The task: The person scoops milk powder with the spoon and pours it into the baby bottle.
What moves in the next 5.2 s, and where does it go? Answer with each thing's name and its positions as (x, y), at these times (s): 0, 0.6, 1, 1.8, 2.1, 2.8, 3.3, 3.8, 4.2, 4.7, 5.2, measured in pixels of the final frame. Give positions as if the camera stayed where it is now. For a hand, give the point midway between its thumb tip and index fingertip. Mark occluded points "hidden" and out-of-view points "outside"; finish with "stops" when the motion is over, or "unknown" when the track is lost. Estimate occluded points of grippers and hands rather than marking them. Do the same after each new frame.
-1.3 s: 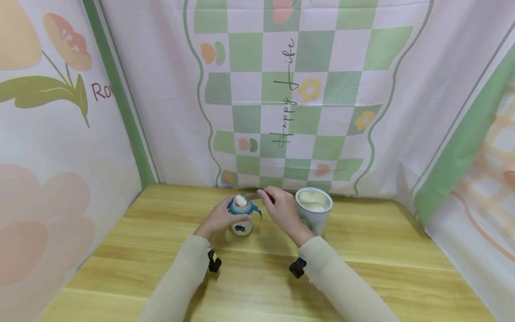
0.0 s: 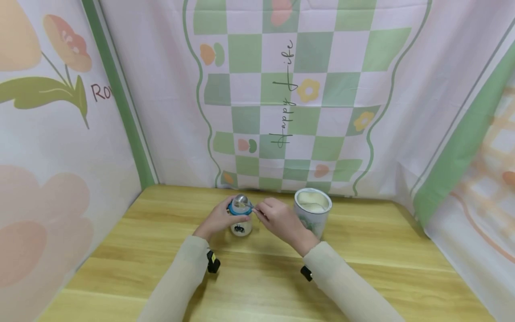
metal measuring spoon: (248, 204) (248, 204) (247, 204) (247, 204) (248, 204) (250, 199) (252, 195) (256, 195) (261, 195) (275, 194) (288, 193)
left hand: (257, 206) (256, 206) (256, 206) (256, 206) (257, 206) (256, 205) (257, 206) (256, 206) (257, 207) (258, 205) (260, 196)
right hand: (266, 211) (265, 214) (266, 213) (266, 212) (267, 211) (270, 204) (272, 198) (278, 196) (284, 195) (299, 191) (313, 189)

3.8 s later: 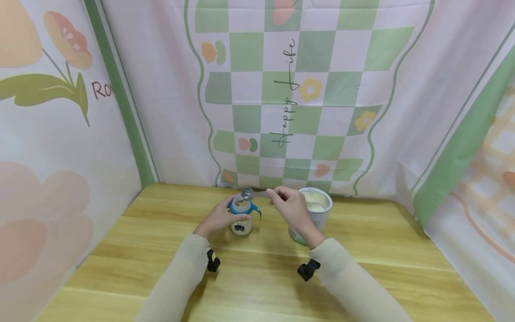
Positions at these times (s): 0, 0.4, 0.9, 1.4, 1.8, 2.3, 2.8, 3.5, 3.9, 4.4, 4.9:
metal measuring spoon: (257, 194) (262, 194) (276, 193) (289, 192) (302, 188) (317, 190) (322, 194) (321, 201) (319, 203) stops
left hand: (257, 205) (257, 206) (258, 204) (261, 195) (268, 192) (287, 196) (301, 201) (311, 204) (318, 202) (324, 202) (325, 203)
right hand: (279, 196) (285, 194) (300, 191) (314, 188) (329, 186) (342, 186) (348, 191) (343, 197) (339, 198) (337, 201) (331, 204)

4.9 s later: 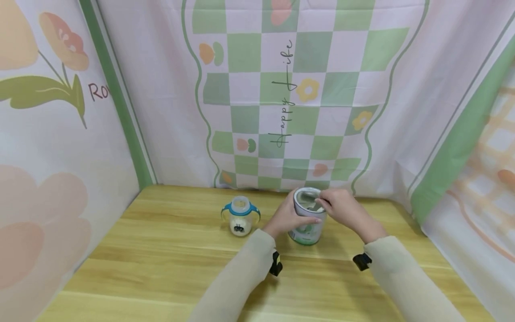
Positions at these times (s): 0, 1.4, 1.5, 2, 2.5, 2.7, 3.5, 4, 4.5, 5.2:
left hand: (324, 203) (324, 204) (324, 204) (325, 204) (325, 205) (325, 205) (325, 205) (325, 204) (319, 202) (307, 196)
right hand: (330, 204) (328, 203) (329, 202) (333, 199) (335, 196) (338, 195) (344, 196) stops

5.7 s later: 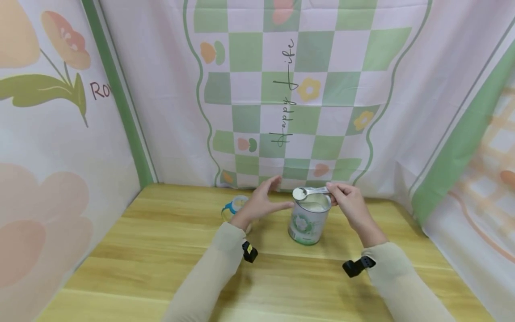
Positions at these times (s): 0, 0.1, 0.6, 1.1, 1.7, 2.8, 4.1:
metal measuring spoon: (310, 191) (308, 191) (293, 189) (279, 190) (265, 191) (249, 193) (248, 202)
left hand: (296, 189) (295, 187) (285, 187) (267, 190) (257, 200) (258, 205) (258, 205)
right hand: (338, 190) (335, 189) (321, 187) (308, 189) (291, 188) (270, 189) (261, 202)

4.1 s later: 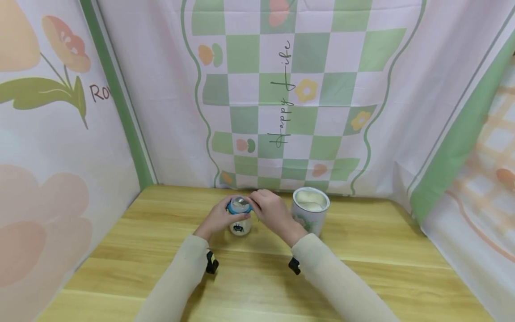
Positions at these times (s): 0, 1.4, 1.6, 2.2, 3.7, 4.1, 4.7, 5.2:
metal measuring spoon: (246, 202) (247, 202) (247, 201) (248, 202) (280, 192) (292, 193) (308, 194) (317, 197)
left hand: (257, 205) (256, 205) (256, 205) (256, 205) (257, 206) (256, 206) (258, 197) (275, 193)
right hand: (259, 202) (263, 207) (263, 206) (268, 207) (304, 194) (317, 194) (335, 196) (342, 199)

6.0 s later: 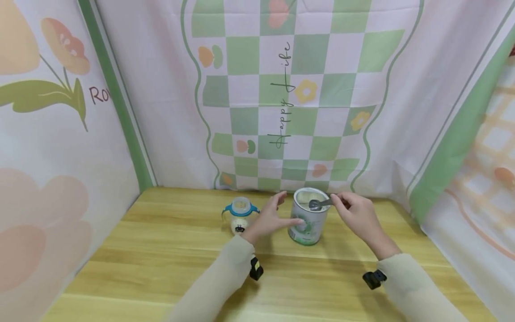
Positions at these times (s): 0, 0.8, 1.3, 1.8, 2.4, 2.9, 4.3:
metal measuring spoon: (322, 203) (319, 204) (318, 204) (314, 204) (311, 205) (308, 204) (311, 196)
left hand: (304, 205) (320, 202) (323, 205) stops
right hand: (343, 202) (338, 201) (336, 200) (330, 201) (325, 206) (323, 207) (333, 193)

